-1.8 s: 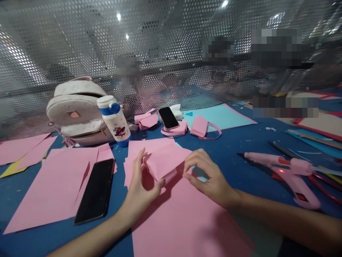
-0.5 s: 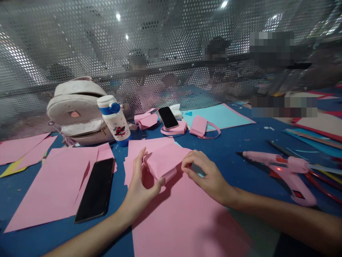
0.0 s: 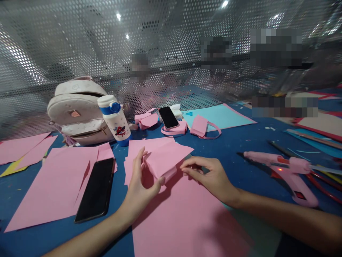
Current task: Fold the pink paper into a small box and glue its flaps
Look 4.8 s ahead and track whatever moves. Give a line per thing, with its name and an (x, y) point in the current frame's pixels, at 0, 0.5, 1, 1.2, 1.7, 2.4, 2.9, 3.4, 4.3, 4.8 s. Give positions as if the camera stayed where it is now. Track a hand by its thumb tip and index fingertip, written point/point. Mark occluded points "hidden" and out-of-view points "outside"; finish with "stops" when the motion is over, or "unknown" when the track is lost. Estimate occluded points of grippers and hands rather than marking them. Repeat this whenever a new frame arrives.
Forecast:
folded pink paper box: (166, 162) (167, 163) (167, 162) (166, 162) (168, 163) (167, 161) (166, 160) (164, 159) (161, 155) (162, 156)
right hand: (182, 167)/(181, 170) (182, 165)/(181, 168) (180, 167)/(184, 171) (181, 170)/(184, 174) (181, 170)/(187, 176) (182, 171)/(178, 175) (179, 179)/(188, 184) (187, 163)/(200, 177) (182, 181)/(183, 187) (188, 188)/(185, 192)

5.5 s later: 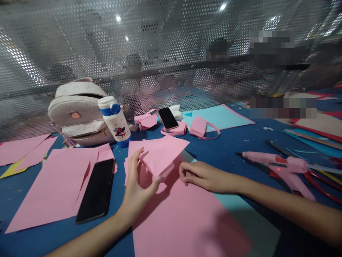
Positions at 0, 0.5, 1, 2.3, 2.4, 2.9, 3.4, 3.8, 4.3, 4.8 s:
folded pink paper box: (161, 157) (162, 157) (162, 157) (165, 163) (165, 163) (164, 162) stops
right hand: (184, 177)/(187, 183) (185, 180)/(184, 185) (184, 180)/(185, 187) (187, 190)/(186, 188) (187, 191)/(186, 188) (184, 181)/(186, 183) (186, 179)/(185, 182) (182, 178)/(181, 178) (181, 176)/(180, 177) (183, 185)/(180, 180)

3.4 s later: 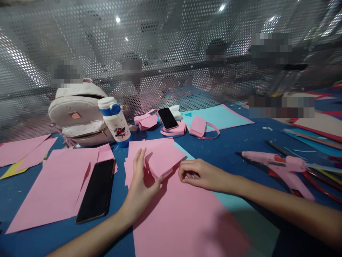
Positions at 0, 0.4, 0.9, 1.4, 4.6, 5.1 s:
right hand: (186, 179)/(185, 182) (182, 178)/(181, 178) (181, 176)/(180, 177) (183, 185)/(180, 180) (186, 193)/(181, 185) (183, 190)/(186, 187)

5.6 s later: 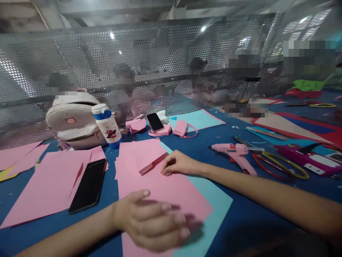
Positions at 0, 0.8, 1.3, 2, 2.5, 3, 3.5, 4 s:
folded pink paper box: (150, 160) (148, 153) (143, 151) (134, 152) (148, 162) (145, 169) (150, 157) (146, 174)
right hand: (162, 174)/(161, 173) (160, 173)/(166, 172) (198, 221)/(205, 216) (163, 191)/(155, 185) (152, 167)/(149, 161) (152, 172)/(151, 171) (153, 162)/(144, 153) (157, 170)/(149, 172)

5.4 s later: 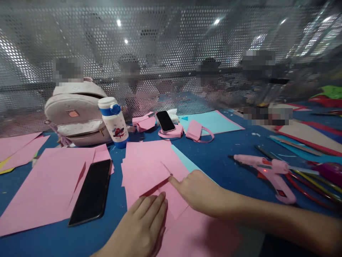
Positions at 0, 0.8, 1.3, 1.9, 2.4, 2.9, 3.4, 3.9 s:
folded pink paper box: (158, 188) (156, 188) (155, 188) (156, 188) (157, 188) (158, 187) (150, 187) (151, 187)
left hand: (160, 218)/(169, 201) (158, 222)/(169, 202) (157, 222)/(169, 201) (158, 222)/(169, 202) (163, 225)/(168, 203) (167, 231)/(170, 208) (161, 234)/(166, 221) (160, 237)/(167, 218)
right hand: (187, 186)/(167, 172) (184, 183)/(170, 176) (185, 183)/(167, 176) (182, 190)/(160, 186) (184, 181)/(175, 179) (170, 192)/(161, 188) (149, 210)/(139, 204) (156, 215)/(140, 199)

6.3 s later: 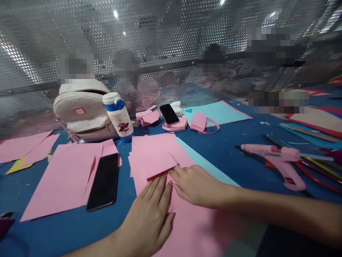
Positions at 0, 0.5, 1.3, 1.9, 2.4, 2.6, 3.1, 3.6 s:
left hand: (171, 212)/(173, 184) (170, 211)/(173, 184) (173, 212)/(173, 186) (172, 212)/(172, 187) (171, 211)/(173, 197) (170, 209)/(171, 200) stops
right hand: (174, 182)/(172, 176) (174, 183)/(171, 174) (174, 191)/(161, 173) (171, 187)/(160, 174) (164, 193)/(152, 181) (155, 189)/(147, 183) (150, 187)/(148, 185) (149, 190)/(148, 185)

